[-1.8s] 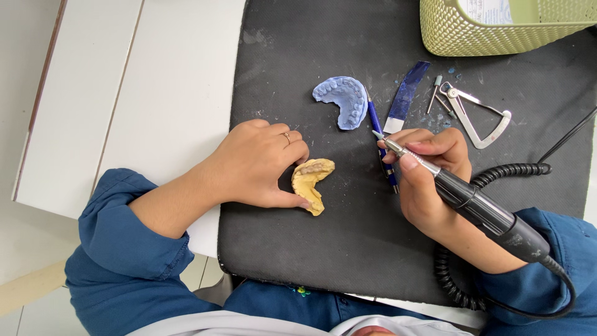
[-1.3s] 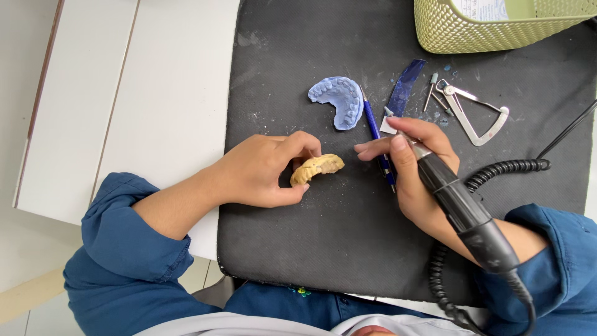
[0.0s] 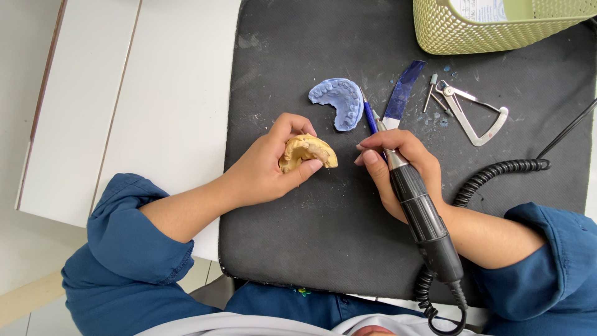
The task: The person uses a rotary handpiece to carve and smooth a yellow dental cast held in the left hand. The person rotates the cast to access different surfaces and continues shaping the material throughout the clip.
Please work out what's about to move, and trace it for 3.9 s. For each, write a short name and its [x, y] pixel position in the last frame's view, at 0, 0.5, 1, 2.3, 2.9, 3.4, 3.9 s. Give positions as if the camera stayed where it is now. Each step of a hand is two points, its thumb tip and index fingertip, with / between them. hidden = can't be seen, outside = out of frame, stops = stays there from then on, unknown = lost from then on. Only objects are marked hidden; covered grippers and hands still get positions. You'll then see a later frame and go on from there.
yellow dental cast: [308, 152] [318, 166] [323, 171] [320, 203] [324, 191] [340, 182] [331, 181]
black and silver rotary handpiece: [422, 210] [413, 215] [410, 223] [422, 238] [424, 235] stops
small beige dental bridge: [318, 152] [325, 168] [329, 174] [328, 214] [333, 201] [337, 190] [337, 190]
left hand: [318, 166]/[312, 136] [326, 183]/[317, 148] [332, 192]/[327, 155] [326, 203]/[316, 216] [332, 202]/[321, 198] [328, 190]/[328, 195] [330, 190]/[332, 182]
right hand: [367, 155]/[369, 143] [347, 183]/[357, 153] [346, 182]/[359, 157] [346, 214]/[351, 189] [345, 203]/[341, 180] [350, 197]/[352, 178] [350, 198]/[352, 179]

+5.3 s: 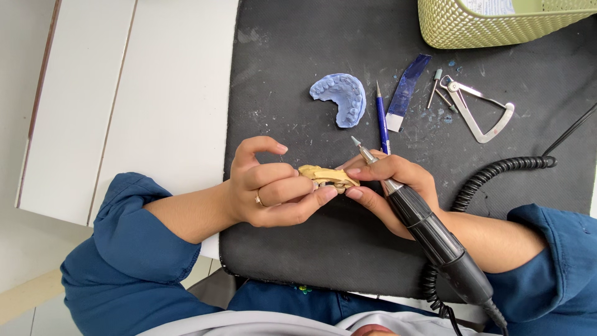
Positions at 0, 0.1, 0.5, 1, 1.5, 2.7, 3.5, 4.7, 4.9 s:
yellow dental cast: [327, 176] [327, 176] [329, 177] [334, 173] [335, 171] [330, 166] [341, 155] stops
black and silver rotary handpiece: [433, 231] [432, 231] [432, 231] [434, 225] [435, 217] [420, 213] [449, 245] [451, 239] [451, 239]
small beige dental bridge: [337, 189] [336, 189] [338, 190] [339, 183] [339, 171] [335, 166] [339, 183] stops
left hand: [327, 190]/[327, 201] [327, 191]/[328, 202] [329, 191]/[326, 203] [323, 183]/[332, 186] [331, 178]/[337, 161] [323, 168]/[328, 158] [334, 191]/[336, 177] stops
right hand: [351, 193]/[355, 177] [351, 193]/[356, 178] [353, 193]/[355, 177] [355, 188]/[357, 170] [358, 174]/[356, 163] [353, 170]/[352, 158] [372, 196]/[395, 182] [369, 208]/[387, 192] [370, 208]/[388, 192]

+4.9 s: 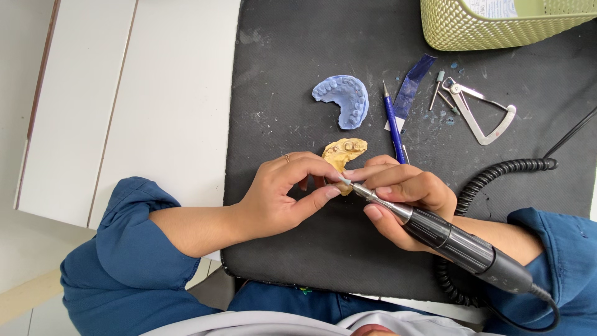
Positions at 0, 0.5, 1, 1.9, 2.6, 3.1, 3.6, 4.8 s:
small beige dental bridge: [341, 187] [339, 182] [340, 182] [340, 184] [329, 168] [334, 173] [339, 178] [340, 185]
left hand: [335, 192]/[335, 177] [334, 188]/[334, 175] [333, 189]/[336, 173] [332, 190]/[332, 177] [326, 179]/[341, 155] [322, 167]/[329, 159] [330, 181]/[343, 168] [331, 186]/[340, 178]
right hand: [370, 208]/[389, 193] [375, 200]/[393, 185] [369, 209]/[388, 193] [370, 213]/[388, 197] [380, 191]/[400, 177] [380, 196]/[400, 182] [371, 208]/[391, 190] [369, 214]/[386, 196]

